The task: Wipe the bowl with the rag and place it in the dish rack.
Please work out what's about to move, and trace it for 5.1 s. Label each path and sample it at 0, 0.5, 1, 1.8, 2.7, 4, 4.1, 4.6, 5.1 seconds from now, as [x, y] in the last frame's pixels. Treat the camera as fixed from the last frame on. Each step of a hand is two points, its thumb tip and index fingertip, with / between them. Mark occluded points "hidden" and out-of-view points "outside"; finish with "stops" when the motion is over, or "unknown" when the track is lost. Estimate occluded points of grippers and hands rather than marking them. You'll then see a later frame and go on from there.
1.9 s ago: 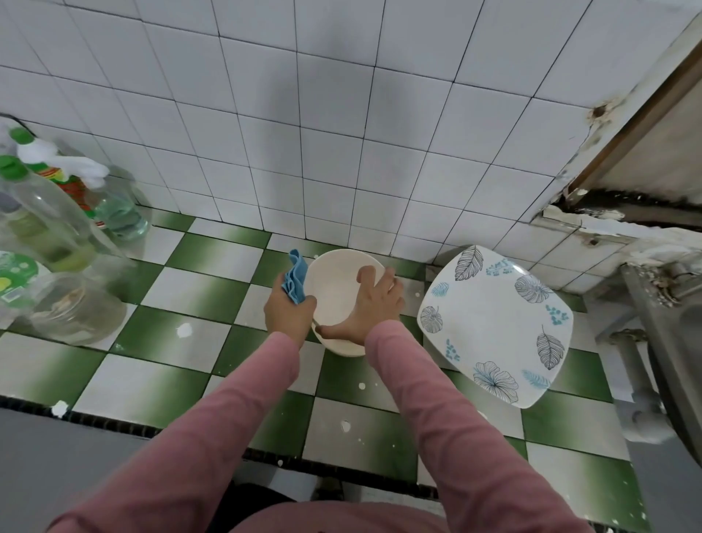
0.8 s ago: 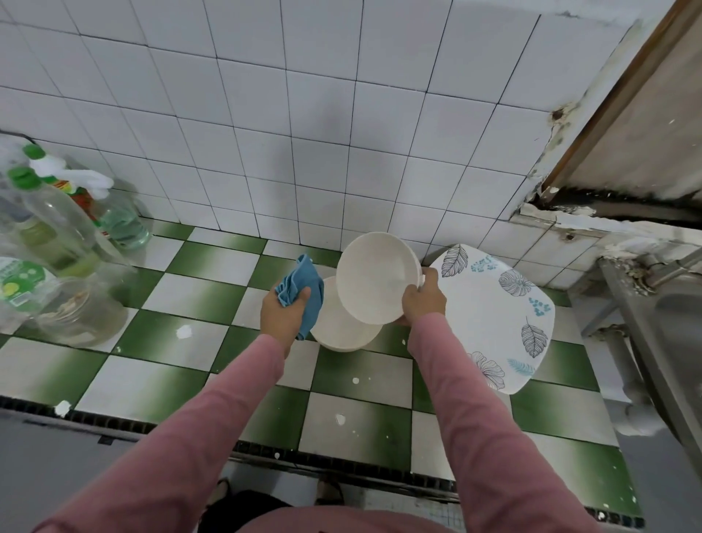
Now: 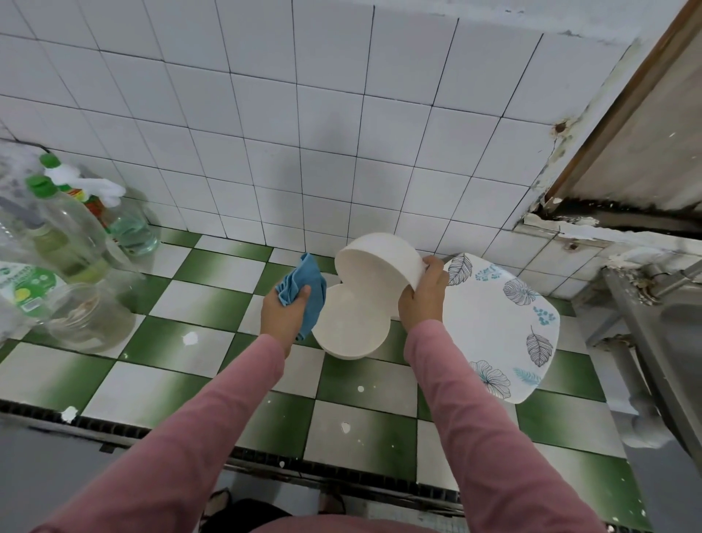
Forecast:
blue rag: [305, 289] [303, 291] [303, 241] [364, 264] [379, 257] [365, 316] [354, 294] [397, 295] [392, 328]
white bowl: [381, 273] [374, 267] [382, 269] [360, 278] [361, 289] [380, 300] [379, 297] [366, 299] [386, 298]
left hand: [308, 283]/[295, 280] [303, 281]/[293, 282] [309, 246]/[303, 235] [374, 300]/[375, 260] [394, 292]/[385, 245] [371, 333]/[360, 323] [361, 324]/[362, 294] [407, 328]/[416, 289] [386, 347]/[383, 343]
right hand: [416, 293]/[422, 262] [405, 291]/[415, 262] [420, 265]/[413, 277] [402, 280]/[387, 281] [419, 274]/[393, 273] [433, 284]/[416, 283] [430, 279]/[412, 281] [422, 275]/[398, 285] [439, 269]/[419, 281]

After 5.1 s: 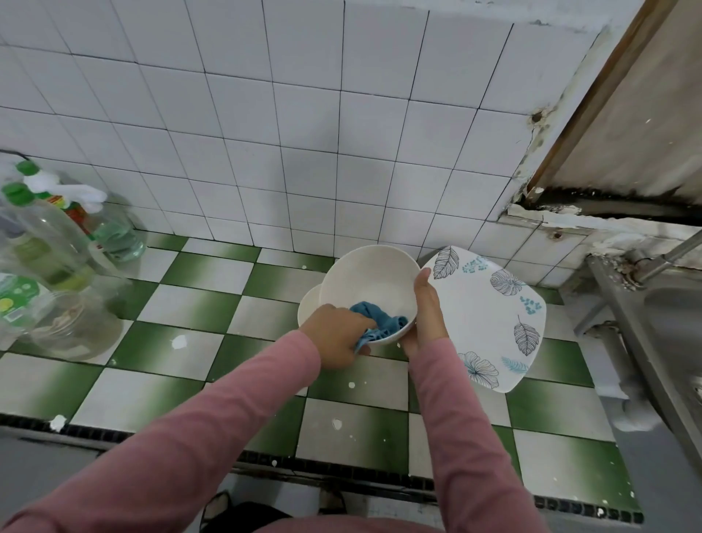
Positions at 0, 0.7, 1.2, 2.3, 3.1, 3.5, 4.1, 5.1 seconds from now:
blue rag: [377, 323] [339, 304] [333, 240] [385, 248] [373, 239] [369, 232] [332, 246] [353, 244]
white bowl: [371, 293] [387, 267] [414, 277] [388, 293] [385, 285] [384, 281] [377, 261] [393, 263]
left hand: [372, 342]/[369, 338] [361, 276]/[356, 271] [335, 241]/[343, 243] [379, 251]/[384, 232] [369, 257]/[376, 227] [358, 219]/[376, 226] [322, 243]/[341, 247] [339, 239]/[351, 228]
right hand: [419, 262]/[403, 275] [422, 291]/[414, 278] [438, 259]/[427, 257] [405, 260]/[399, 283] unknown

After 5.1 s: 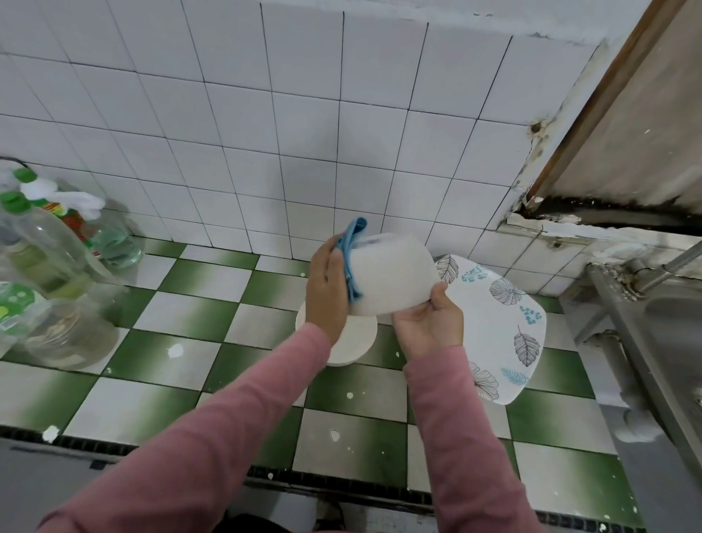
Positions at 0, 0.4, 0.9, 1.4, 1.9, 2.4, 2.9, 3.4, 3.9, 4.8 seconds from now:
blue rag: [351, 255] [385, 274] [339, 272] [331, 261] [338, 267] [404, 295] [399, 342] [383, 328] [545, 443] outside
white bowl: [392, 274] [392, 294] [376, 316] [386, 300] [402, 304] [387, 300] [414, 306] [466, 340] outside hidden
left hand: [337, 250]/[349, 239] [386, 299]/[387, 261] [343, 281]/[350, 262] [347, 274]/[342, 252] [348, 264]/[345, 252] [416, 326]/[416, 288] [411, 332]/[406, 346] [386, 300]/[400, 304] [564, 457]/[570, 442] outside
right hand: [435, 277]/[420, 262] [427, 269]/[406, 254] [418, 276]/[410, 280] [452, 279]/[395, 283] [438, 299]/[388, 288] [443, 299]/[391, 281] [464, 306]/[404, 302] [497, 337]/[479, 330] outside unknown

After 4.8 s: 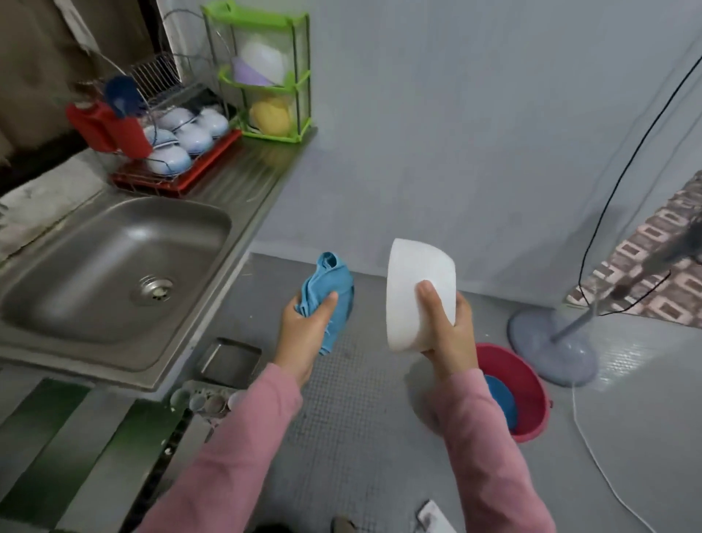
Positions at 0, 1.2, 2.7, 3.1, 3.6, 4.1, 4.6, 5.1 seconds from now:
blue rag: [328, 297] [242, 74] [205, 9] [182, 115] [195, 323] outside outside hidden
white bowl: [420, 295] [277, 60] [264, 3] stops
left hand: [335, 295]/[331, 286] [248, 71]/[242, 65] [206, 4]/outside [182, 110]/[175, 105] [190, 319]/[178, 315] outside outside unknown
right hand: [421, 284]/[439, 283] [273, 50]/[294, 52] outside [195, 100]/[196, 107] [187, 292]/[184, 302] outside outside outside

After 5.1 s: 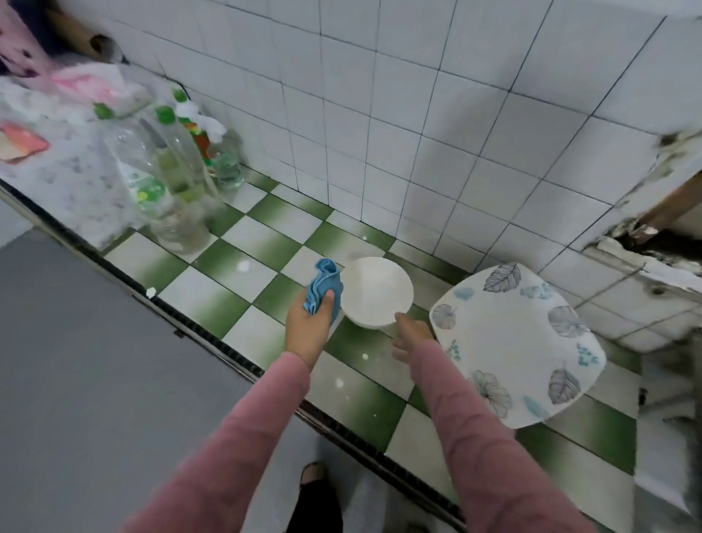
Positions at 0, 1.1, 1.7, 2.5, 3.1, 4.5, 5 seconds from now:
blue rag: [324, 288] [357, 238] [661, 289] outside outside [630, 352] [567, 287]
white bowl: [375, 292] [402, 268] [677, 342] outside outside [593, 315] [550, 300]
left hand: [331, 289]/[329, 280] [362, 235]/[362, 233] [683, 290]/[672, 274] outside outside [649, 387]/[652, 376] [579, 338]/[585, 285]
right hand: [394, 315]/[401, 325] [410, 307]/[425, 293] [664, 403]/[668, 383] outside outside outside/[669, 319] [666, 320]/[607, 301]

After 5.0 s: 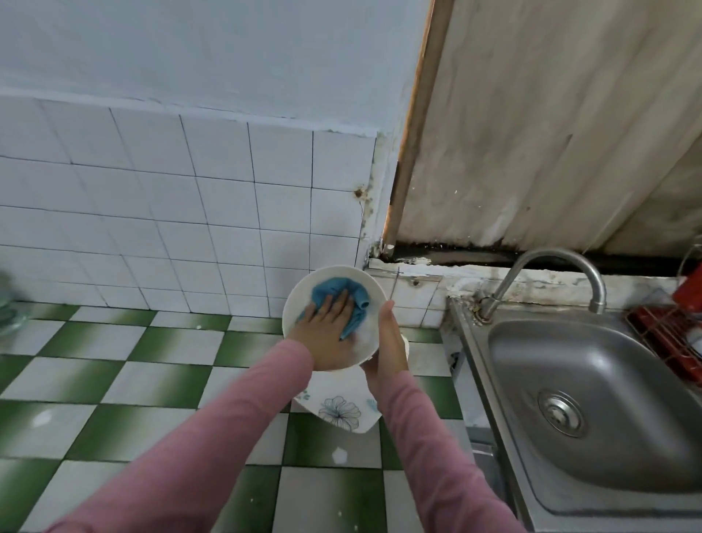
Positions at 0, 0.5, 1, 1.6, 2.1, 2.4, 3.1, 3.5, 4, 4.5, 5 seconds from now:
blue rag: [341, 302] [326, 324] [349, 279] [343, 319] [358, 335] [308, 303] [305, 287] [362, 281] [357, 269] [315, 271] [364, 271]
white bowl: [335, 316] [343, 315] [322, 320] [342, 311] [358, 306] [366, 302] [378, 303] [358, 325] [362, 319] [361, 304] [362, 306]
left hand: [360, 334]/[353, 296] [330, 348]/[329, 331] [356, 315]/[357, 270] [365, 358]/[347, 318] [363, 348]/[362, 327] [352, 294]/[353, 282] [321, 290]/[328, 282] [348, 268]/[362, 268] [364, 281]/[364, 258] [306, 269]/[322, 284] [360, 289]/[371, 264]
right hand: [383, 301]/[366, 302] [390, 293]/[372, 296] [377, 293]/[347, 298] [395, 279]/[374, 287] [418, 272]/[385, 288] [399, 331]/[362, 337] [410, 285]/[393, 281] [376, 292]/[358, 310] [377, 284]/[363, 300] [411, 283]/[393, 276] [386, 274]/[372, 266]

